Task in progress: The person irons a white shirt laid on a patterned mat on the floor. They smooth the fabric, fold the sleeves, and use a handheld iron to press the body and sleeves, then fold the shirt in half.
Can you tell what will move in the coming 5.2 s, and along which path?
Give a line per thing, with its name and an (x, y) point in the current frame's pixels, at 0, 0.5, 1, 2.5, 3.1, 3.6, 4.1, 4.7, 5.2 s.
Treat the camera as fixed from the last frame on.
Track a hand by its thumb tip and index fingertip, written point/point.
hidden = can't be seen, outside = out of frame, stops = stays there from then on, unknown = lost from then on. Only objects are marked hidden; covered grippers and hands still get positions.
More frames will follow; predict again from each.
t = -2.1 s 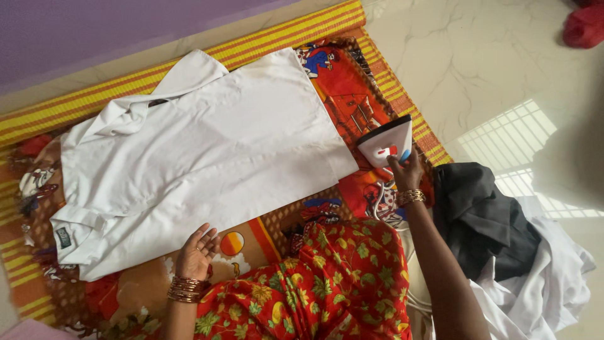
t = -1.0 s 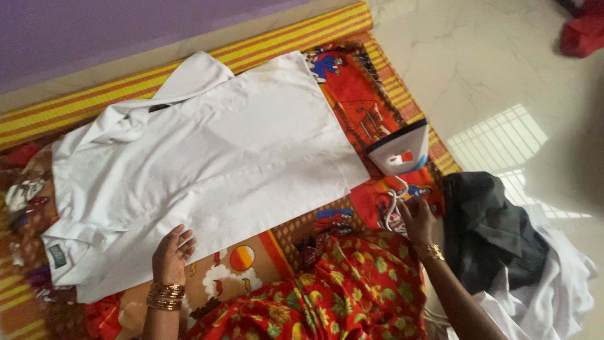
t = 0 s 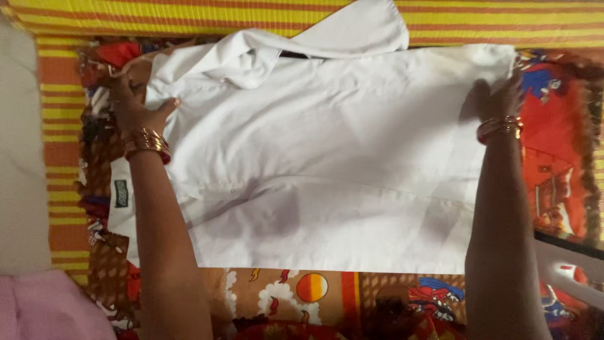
white collared shirt: (316, 161) (322, 159) (317, 165) (300, 191) (310, 188) stops
left hand: (179, 97)/(124, 66) (175, 76)/(154, 62) (154, 77)/(158, 79) (165, 172)/(170, 174) (161, 126)/(162, 119) (158, 107)/(160, 106) (174, 158)/(175, 157) (171, 164)/(169, 157) (171, 165)/(169, 158)
right hand: (478, 86)/(522, 65) (536, 53)/(533, 61) (494, 91)/(491, 90) (440, 217)/(448, 191) (461, 149)/(463, 144) (487, 133)/(492, 135) (469, 159)/(463, 152) (481, 120)/(486, 122) (503, 140)/(500, 137)

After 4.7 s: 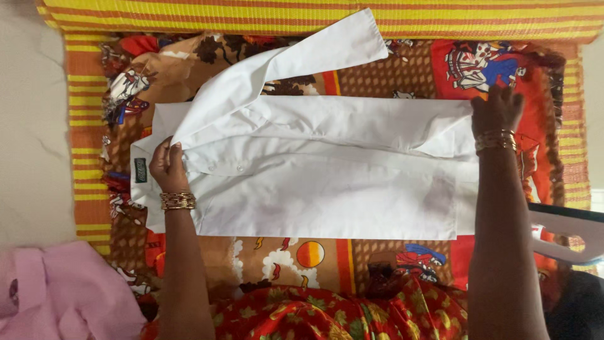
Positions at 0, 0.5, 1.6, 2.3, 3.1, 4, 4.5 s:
white and blue electric iron: (566, 234) (566, 234) (566, 234) (566, 234) (566, 234) (516, 153) (476, 147)
left hand: (177, 144)/(175, 138) (178, 145)/(175, 139) (175, 141)/(172, 134) (176, 140)/(172, 133) (183, 147)/(186, 139) (202, 182)/(196, 167) (221, 176)/(218, 163)
right hand: (476, 104)/(481, 106) (497, 123)/(494, 120) (465, 130)/(497, 122) (364, 21)/(370, 4) (418, 159)/(409, 153) (520, 148)/(553, 133) (476, 134)/(498, 102)

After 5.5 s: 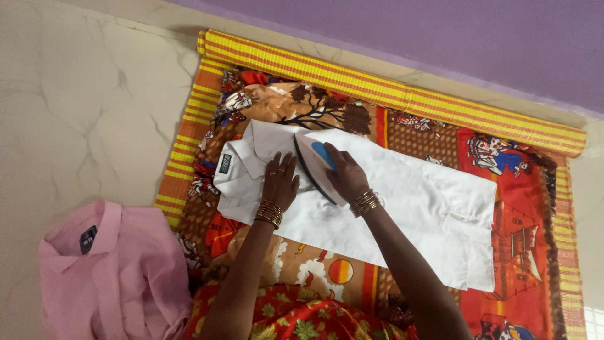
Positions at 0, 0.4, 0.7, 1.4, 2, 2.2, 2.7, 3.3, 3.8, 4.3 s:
white and blue electric iron: (320, 168) (321, 167) (344, 161) (375, 167) (390, 184) (393, 177) (396, 186) (408, 186) (466, 238) (520, 268)
left hand: (297, 176)/(294, 156) (299, 178)/(292, 156) (300, 179)/(293, 156) (302, 179)/(294, 155) (303, 179)/(294, 155) (302, 178)/(293, 156) (301, 179)/(293, 156) (299, 180)/(291, 156) (328, 183)/(329, 170) (436, 212)/(430, 211)
right hand: (327, 171)/(327, 143) (325, 164)/(326, 140) (349, 155)/(356, 131) (379, 160)/(392, 139) (394, 181)/(407, 160) (397, 172)/(410, 152) (398, 182)/(414, 163) (412, 181)/(430, 165) (460, 234)/(482, 218) (488, 256)/(511, 242)

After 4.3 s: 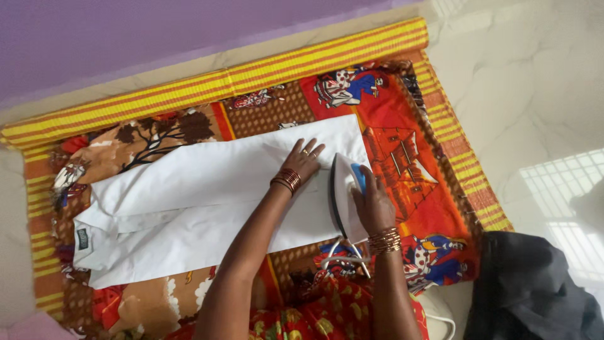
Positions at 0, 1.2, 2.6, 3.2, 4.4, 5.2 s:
white collared shirt: (226, 203) (250, 203) (221, 210) stops
white and blue electric iron: (350, 196) (353, 195) (214, 205) (196, 191) (270, 171) (307, 168)
left hand: (314, 170)/(313, 171) (289, 136)/(281, 141) (185, 200)/(164, 185) (179, 199)/(161, 183) (181, 201)/(163, 184) (185, 200)/(166, 184)
right hand: (353, 191)/(364, 166) (353, 189)/(364, 165) (216, 200)/(206, 176) (195, 185)/(188, 160) (270, 159)/(273, 138) (311, 158)/(317, 136)

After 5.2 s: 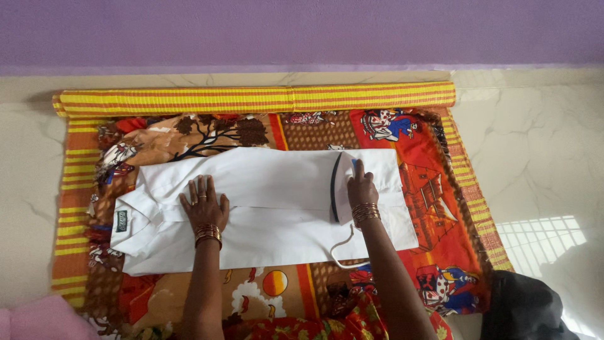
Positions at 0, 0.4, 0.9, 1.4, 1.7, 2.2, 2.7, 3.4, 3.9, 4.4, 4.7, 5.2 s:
white and blue electric iron: (345, 186) (351, 195) (358, 200) (363, 199) (370, 188) (384, 182) (387, 183) (403, 197) (423, 224) (444, 244) (442, 243) (448, 208)
left hand: (223, 196)/(208, 176) (225, 196)/(210, 178) (224, 196)/(209, 177) (224, 197)/(209, 178) (224, 198)/(209, 178) (223, 199)/(209, 180) (223, 200)/(208, 181) (220, 200)/(205, 181) (241, 214)/(227, 195) (274, 238)/(264, 216) (305, 250)/(291, 224) (304, 256)/(286, 228)
right hand: (351, 178)/(360, 159) (357, 188)/(365, 170) (363, 194)/(371, 178) (370, 193)/(379, 176) (376, 181)/(385, 164) (392, 175)/(400, 159) (396, 175)/(406, 160) (412, 189)/(422, 173) (428, 216)/(439, 200) (445, 238)/(453, 223) (441, 236)/(455, 221) (444, 218)/(459, 208)

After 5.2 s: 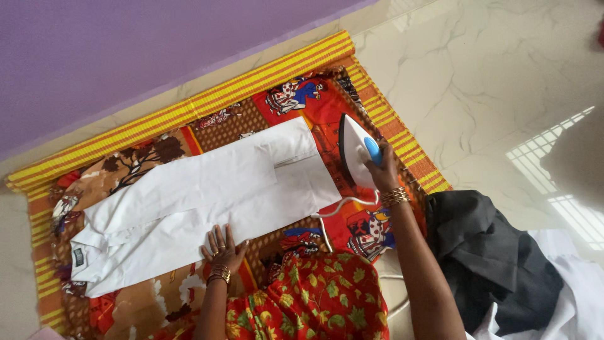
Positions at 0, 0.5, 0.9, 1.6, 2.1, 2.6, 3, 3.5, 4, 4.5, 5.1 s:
white collared shirt: (208, 203) (208, 203) (208, 203) (208, 203) (208, 203) (208, 203) (208, 203) (208, 203) (208, 203) (208, 203) (193, 203)
white and blue electric iron: (360, 152) (376, 160) (374, 159) (373, 163) (376, 172) (373, 169) (372, 169) (367, 167) (347, 165) stops
left hand: (250, 241)/(227, 222) (252, 237)/(230, 220) (326, 226)/(319, 211) (452, 334)/(454, 335) (415, 336)/(415, 325) outside (368, 286)/(362, 285) (190, 255)/(190, 255) (120, 257)/(120, 257) (109, 260)/(97, 270) (104, 269)/(88, 287)
right hand: (366, 162)/(378, 147) (377, 178)/(389, 162) (374, 179)/(392, 159) (376, 183)/(386, 167) (378, 192)/(389, 178) (375, 187)/(387, 173) (377, 188)/(393, 169) (371, 194)/(395, 174) (325, 208)/(328, 201) (305, 200)/(312, 196) (297, 185)/(324, 171)

